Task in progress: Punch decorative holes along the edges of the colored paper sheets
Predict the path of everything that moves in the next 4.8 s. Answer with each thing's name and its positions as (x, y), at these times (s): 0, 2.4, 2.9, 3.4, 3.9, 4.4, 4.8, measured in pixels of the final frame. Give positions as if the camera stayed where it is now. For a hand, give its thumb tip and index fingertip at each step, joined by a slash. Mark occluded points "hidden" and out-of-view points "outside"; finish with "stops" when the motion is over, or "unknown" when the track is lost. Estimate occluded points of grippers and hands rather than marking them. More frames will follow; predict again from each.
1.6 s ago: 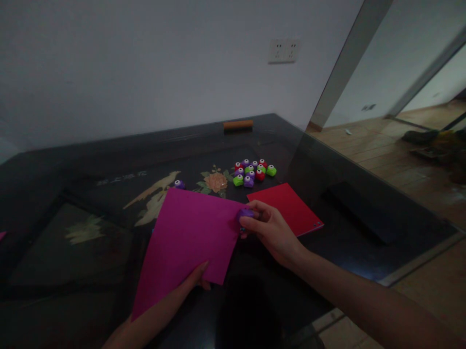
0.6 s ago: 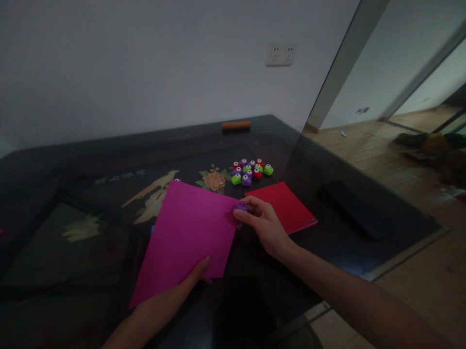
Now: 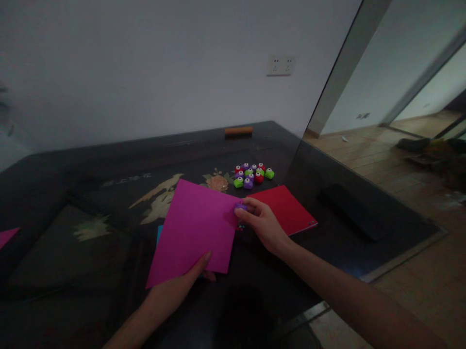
magenta paper sheet: (196, 230) hidden (184, 220) (185, 217) (187, 218) (196, 220) (203, 222)
purple craft punch: (241, 209) (240, 212) (245, 207) (250, 203) (251, 197) (274, 181) (273, 179)
right hand: (234, 211)/(235, 205) (240, 210)/(241, 218) (240, 209)/(236, 204) (245, 212)/(242, 196) (248, 202)/(251, 195) (272, 183)/(272, 177) (272, 182)/(272, 176)

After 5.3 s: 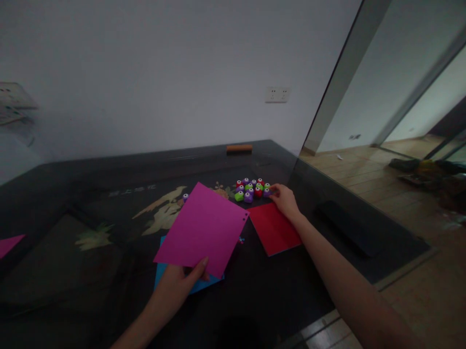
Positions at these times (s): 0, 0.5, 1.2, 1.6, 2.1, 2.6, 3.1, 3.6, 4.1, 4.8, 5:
magenta paper sheet: (205, 230) (207, 222) (216, 224) (217, 225) (237, 218) (279, 214) (281, 224) stops
left hand: (207, 257)/(205, 273) (202, 252)/(197, 260) (201, 249)/(199, 243) (193, 240)/(194, 241) (214, 227)/(209, 225) (261, 220)/(262, 222) (260, 232)/(263, 233) (259, 232)/(263, 232) (261, 233)/(263, 230) (240, 215)/(242, 212) (188, 221)/(189, 218)
right hand: (271, 196)/(268, 190) (271, 191)/(265, 188) (242, 211)/(240, 205) (240, 214)/(241, 208) (256, 206)/(258, 202) (290, 206)/(289, 203) (291, 214)/(293, 213) (291, 215)/(293, 213) (292, 215)/(292, 209) (290, 201)/(293, 204) (290, 197)/(293, 203)

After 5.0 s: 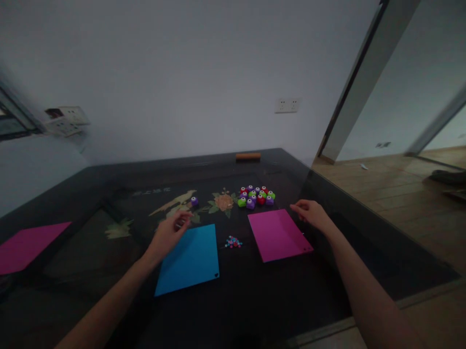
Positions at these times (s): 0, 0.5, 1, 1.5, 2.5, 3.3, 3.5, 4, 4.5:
blue paper sheet: (189, 257) (189, 257) (189, 257) (188, 257) (182, 232) (209, 178) (211, 178) (229, 187) (239, 191)
purple craft punch: (194, 202) (194, 202) (194, 202) (194, 202) (194, 202) (193, 202) (194, 204) (198, 211) (210, 231)
left hand: (191, 221)/(193, 218) (170, 232)/(176, 228) (174, 228)/(181, 223) (184, 243)/(183, 227) (177, 213)/(180, 211) (194, 205)/(190, 198) unknown
right hand: (291, 206)/(295, 213) (285, 200)/(289, 207) (215, 229)/(215, 223) (207, 243)/(211, 225) (203, 224)/(210, 226) (219, 197)/(224, 193) (220, 196)/(225, 193) (231, 209)/(235, 202) (236, 214)/(240, 212)

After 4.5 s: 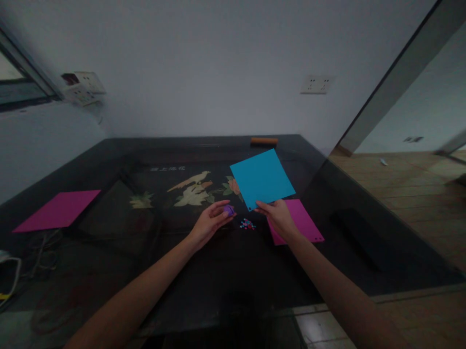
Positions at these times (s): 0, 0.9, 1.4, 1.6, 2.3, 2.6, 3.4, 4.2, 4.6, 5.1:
blue paper sheet: (262, 178) (253, 183) (251, 184) (250, 184) (246, 186) stops
purple craft punch: (229, 211) (235, 218) stops
left hand: (229, 212)/(230, 202) (237, 221)/(236, 214) (238, 222)/(235, 215) (238, 223)/(235, 216) (239, 220)/(236, 218) (238, 219)/(237, 217) (238, 219)/(239, 216) stops
right hand: (256, 200)/(258, 198) (248, 210)/(249, 206) (247, 212)/(248, 209) (246, 213)/(248, 213) (243, 214)/(247, 214) stops

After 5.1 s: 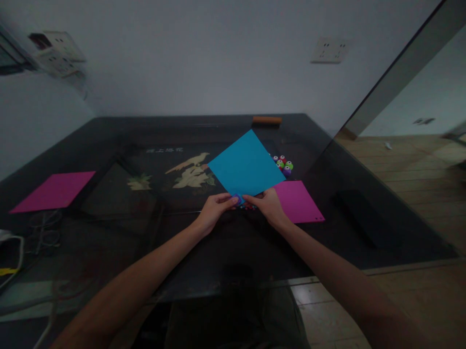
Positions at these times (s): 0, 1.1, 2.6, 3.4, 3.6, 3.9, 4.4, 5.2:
blue paper sheet: (246, 166) (252, 183) (254, 179) (267, 169) (267, 168) (268, 170) (271, 168) (301, 152)
purple craft punch: (236, 200) (235, 202) (237, 201) (240, 207) (240, 208) (242, 210) (240, 206) (226, 192)
left hand: (238, 200)/(241, 198) (240, 201)/(242, 196) (241, 203)/(240, 196) (243, 215)/(245, 195) (241, 217)/(246, 195) (241, 216)/(250, 196) (240, 213)/(247, 198) (226, 189)/(231, 186)
right hand: (242, 196)/(247, 197) (242, 198)/(247, 200) (244, 196)/(248, 196) (256, 184)/(258, 183) (255, 184)/(257, 185) (256, 184)/(258, 184) (258, 182)/(260, 184) (300, 160)/(297, 159)

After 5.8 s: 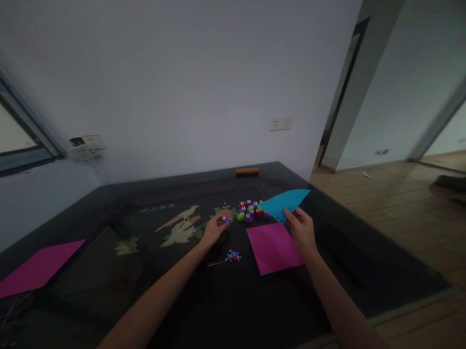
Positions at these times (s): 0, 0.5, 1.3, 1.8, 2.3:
blue paper sheet: (284, 204) (276, 202) (258, 214) (260, 217) (276, 235)
purple craft punch: (226, 220) hidden hidden hidden (236, 211)
right hand: (284, 210)/(283, 207) (280, 213)/(278, 210) (270, 226)/(264, 222) (277, 217)/(277, 213) (288, 227)/(289, 224)

